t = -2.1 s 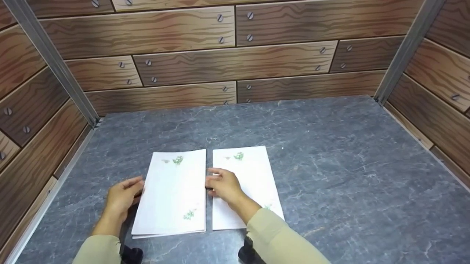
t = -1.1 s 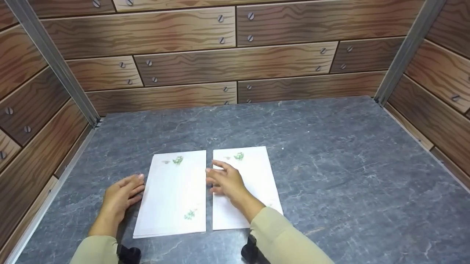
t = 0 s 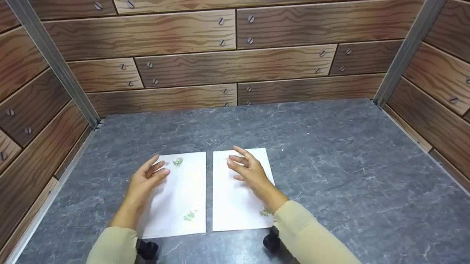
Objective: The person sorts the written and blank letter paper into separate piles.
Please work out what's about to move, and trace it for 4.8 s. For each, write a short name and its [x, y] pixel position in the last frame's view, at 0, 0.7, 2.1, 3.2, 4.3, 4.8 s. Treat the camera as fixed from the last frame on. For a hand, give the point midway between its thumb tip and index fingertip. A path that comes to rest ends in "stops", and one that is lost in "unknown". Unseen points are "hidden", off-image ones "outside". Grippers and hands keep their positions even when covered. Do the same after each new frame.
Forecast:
left hand: [173, 165] [202, 165] [221, 175] [221, 175] [224, 182] [220, 179]
right hand: [238, 156] [258, 154] [282, 165] [283, 169] [279, 177] [278, 176]

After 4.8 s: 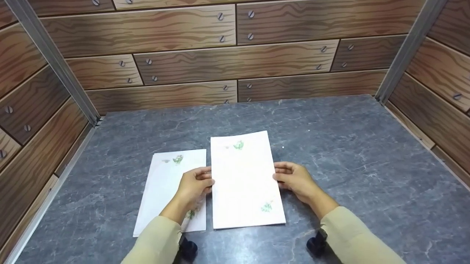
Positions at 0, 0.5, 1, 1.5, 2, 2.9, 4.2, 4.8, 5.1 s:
blank floral letter sheet: [244, 179] [236, 175] [222, 174] [208, 175] [193, 178] [177, 181] [174, 188] stops
left hand: [221, 176] [212, 172] [199, 172] [186, 173] [172, 174] [157, 176] [155, 180] stops
right hand: [278, 173] [271, 169] [257, 169] [244, 170] [231, 172] [215, 176] stops

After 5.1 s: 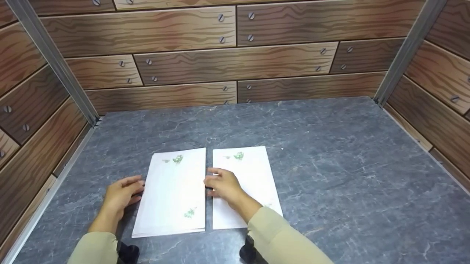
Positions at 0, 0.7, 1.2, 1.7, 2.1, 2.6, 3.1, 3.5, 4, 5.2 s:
left hand: [152, 182] [149, 171] [155, 166] [170, 165] [185, 165] [203, 166] [214, 171] [219, 173] stops
right hand: [214, 176] [216, 165] [222, 159] [233, 156] [244, 154] [257, 154] [273, 156] [280, 159] [281, 164] [281, 165]

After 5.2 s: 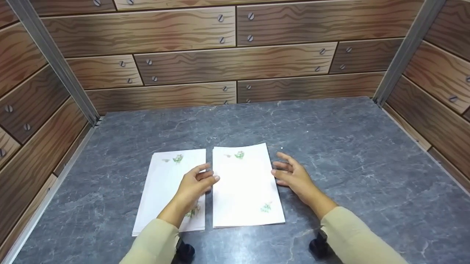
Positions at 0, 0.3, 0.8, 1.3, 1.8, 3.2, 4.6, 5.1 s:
blank floral letter sheet: [245, 184] [245, 184] [245, 183] [244, 182] [241, 177] [205, 176] [177, 186] [174, 188]
left hand: [222, 172] [222, 175] [222, 179] [221, 179] [217, 175] [183, 175] [155, 183] [154, 186]
right hand: [280, 165] [279, 167] [279, 171] [276, 173] [274, 170] [242, 167] [216, 177] [213, 179]

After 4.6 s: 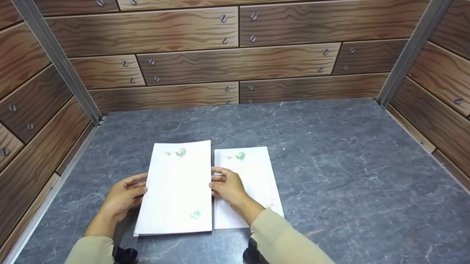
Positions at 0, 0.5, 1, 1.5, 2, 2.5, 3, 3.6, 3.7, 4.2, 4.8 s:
left hand: [157, 184] [155, 186] [154, 186] [152, 186] [153, 185] [153, 176] [162, 168] [182, 165] [186, 164] [203, 164] [216, 168]
right hand: [218, 178] [215, 179] [215, 180] [216, 179] [217, 177] [218, 168] [225, 160] [241, 157] [243, 157] [257, 155] [270, 157]

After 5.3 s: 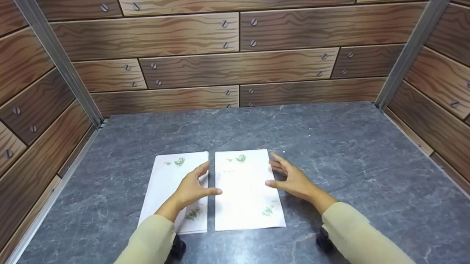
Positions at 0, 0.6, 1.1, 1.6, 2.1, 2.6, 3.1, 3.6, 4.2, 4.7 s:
left hand: [224, 178] [228, 188] [230, 194] [230, 195] [230, 196] [229, 193] [228, 190] [225, 184] [225, 179] [227, 174]
right hand: [274, 170] [275, 182] [276, 187] [275, 188] [275, 188] [276, 186] [278, 183] [280, 177] [279, 177] [281, 172]

